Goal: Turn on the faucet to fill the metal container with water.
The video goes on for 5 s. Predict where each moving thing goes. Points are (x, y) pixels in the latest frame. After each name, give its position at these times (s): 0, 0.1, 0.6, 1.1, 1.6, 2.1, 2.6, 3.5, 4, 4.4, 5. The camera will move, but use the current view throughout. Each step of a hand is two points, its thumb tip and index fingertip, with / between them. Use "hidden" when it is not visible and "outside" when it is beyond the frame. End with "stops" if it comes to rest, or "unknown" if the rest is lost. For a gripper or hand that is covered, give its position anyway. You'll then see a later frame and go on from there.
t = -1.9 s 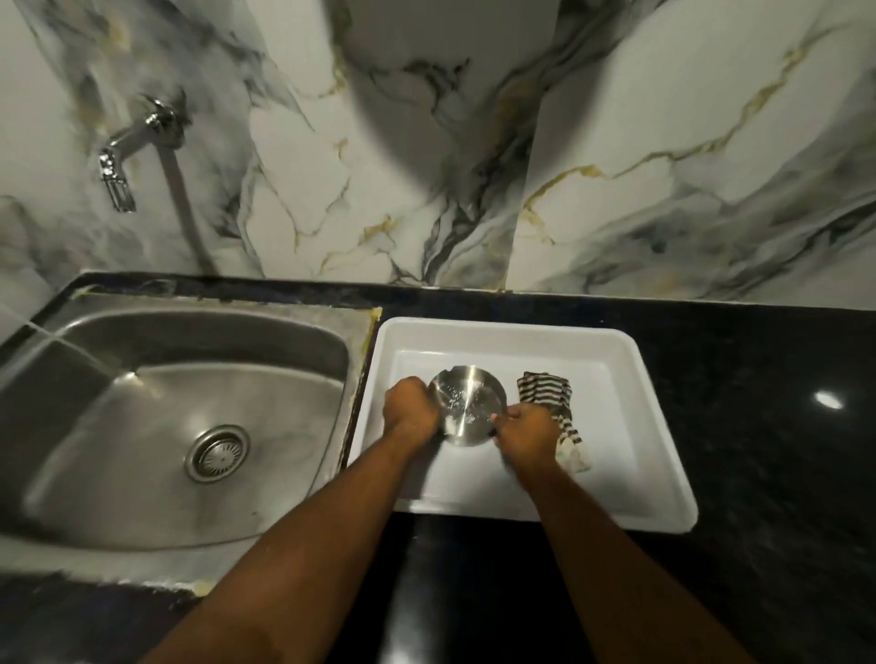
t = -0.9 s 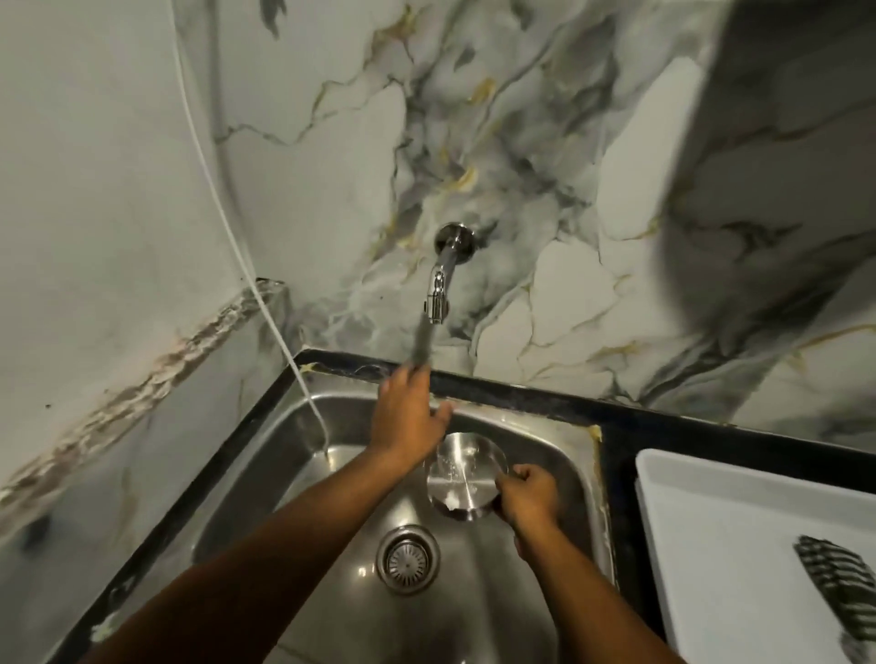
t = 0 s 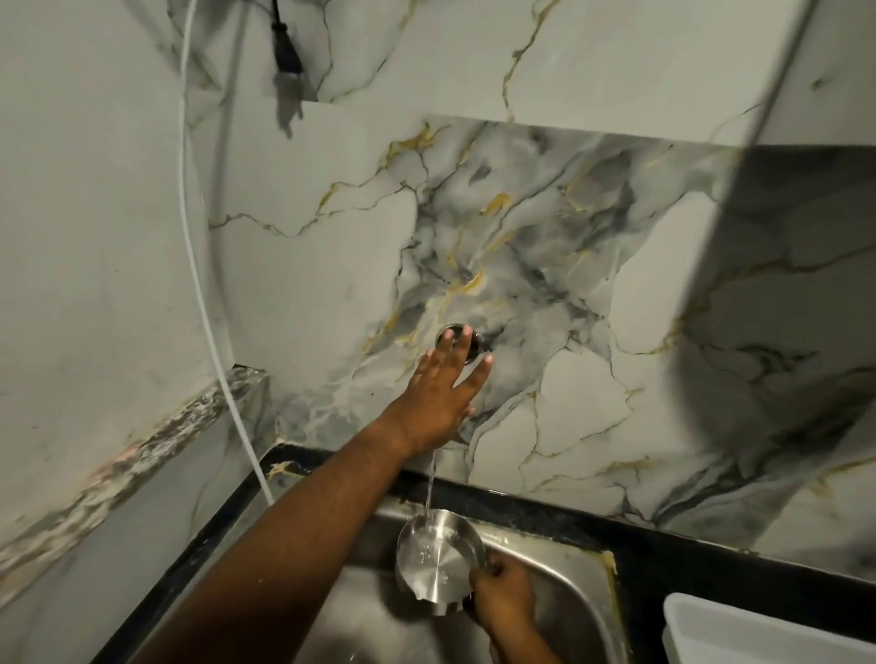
round steel container: (439, 560) (440, 562) (436, 560) (428, 547) (420, 546) (422, 584) (457, 566) (488, 617) (481, 589) (492, 585) (504, 595)
left hand: (470, 402)/(486, 351) (471, 404)/(488, 353) (476, 416)/(488, 361) (475, 391)/(449, 332) (482, 389)/(452, 324) (514, 401)/(492, 333) (516, 400)/(482, 331) (515, 401)/(483, 335) (515, 402)/(483, 335) (516, 401)/(483, 335) (517, 408)/(486, 336)
right hand: (474, 584)/(464, 573) (475, 585)/(465, 575) (465, 580)/(461, 574) (451, 585)/(446, 580) (443, 578)/(434, 564) (445, 608)/(431, 600) (483, 598)/(473, 582) (514, 630)/(504, 628) (509, 598)/(501, 600) (490, 608)/(491, 585) outside/(514, 616)

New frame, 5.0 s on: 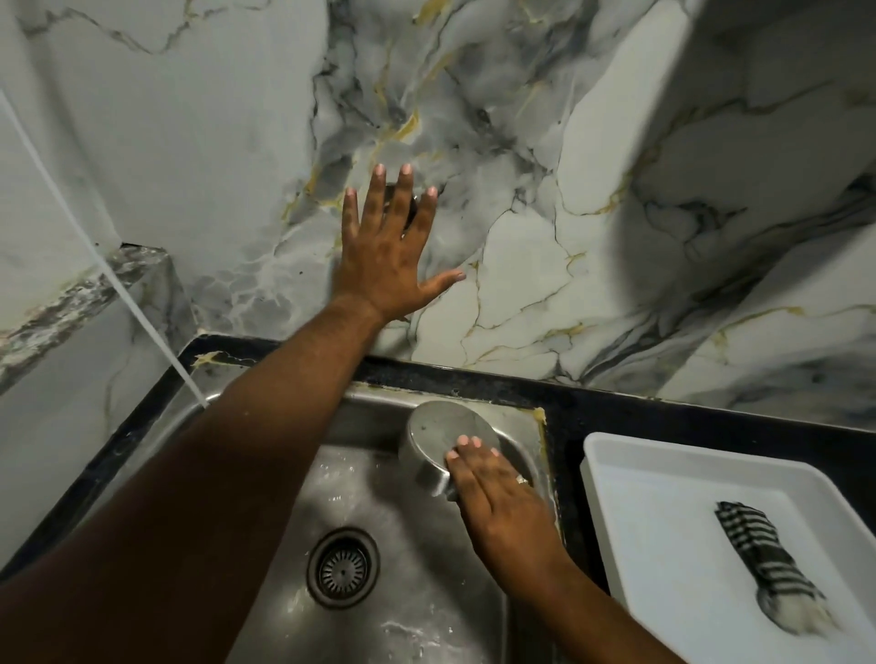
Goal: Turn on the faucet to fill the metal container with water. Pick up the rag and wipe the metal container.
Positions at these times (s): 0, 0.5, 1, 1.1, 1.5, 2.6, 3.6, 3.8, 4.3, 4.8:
round steel container: (446, 445) (532, 484) (562, 485) (557, 490) (535, 497) (410, 484) (318, 534) (326, 504) (402, 435) (432, 418)
black and white striped rag: (771, 565) (771, 565) (771, 565) (766, 543) (754, 539) (347, 545) (393, 481) (409, 471) (401, 537) (366, 437)
left hand: (459, 271)/(424, 191) (498, 436)/(503, 446) (533, 448)/(538, 462) (529, 455)/(537, 469) (509, 464)/(516, 479) (368, 439)/(386, 432) (385, 430)/(362, 470) (382, 399)/(368, 439) (379, 391)/(391, 389) (354, 393)/(374, 375)
right hand: (477, 515)/(456, 460) (570, 503)/(549, 500) (756, 548)/(768, 493) (748, 553)/(756, 504) (755, 548)/(745, 513) (374, 590)/(336, 487) (385, 514)/(332, 473) (391, 504)/(362, 449) (395, 525)/(359, 498) (366, 438)/(381, 372)

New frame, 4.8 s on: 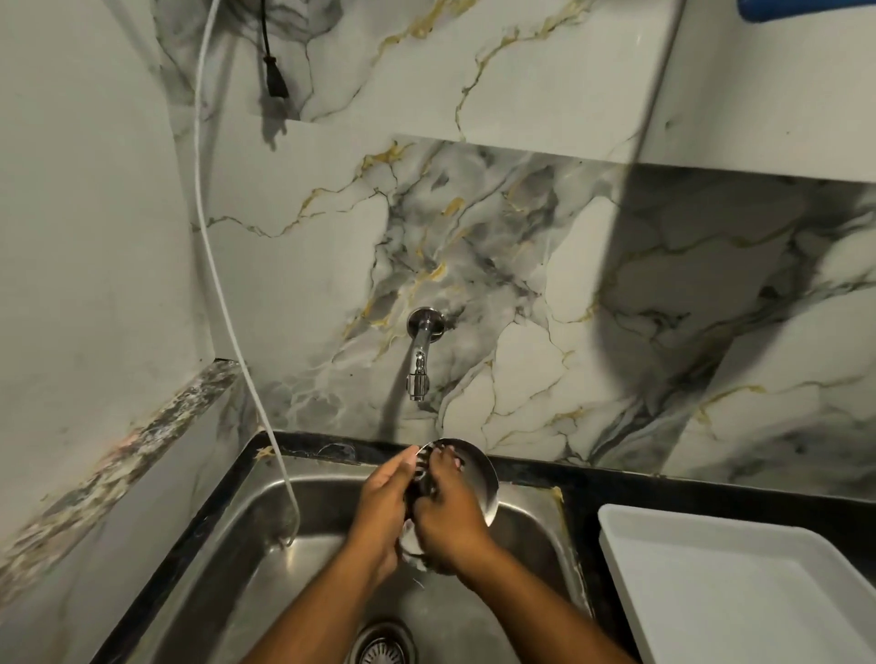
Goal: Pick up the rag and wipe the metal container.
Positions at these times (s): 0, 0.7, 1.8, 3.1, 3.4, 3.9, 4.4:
round steel container: (469, 482) (405, 476) (375, 467) (450, 419) (407, 448) (427, 448) (470, 493)
black and white striped rag: (424, 493) (427, 477) (400, 435) (396, 430) (458, 431) (467, 419) (515, 522)
left hand: (409, 463)/(422, 450) (373, 446)/(386, 443) (389, 432)/(403, 439) (409, 410)/(424, 437) (397, 439)/(417, 419) (413, 442)/(430, 435) (459, 476)/(467, 473)
right hand: (423, 495)/(429, 445) (462, 497)/(433, 443) (431, 492)/(405, 418) (430, 495)/(402, 423) (468, 434)/(466, 377) (470, 466)/(482, 388) (530, 542)/(528, 467)

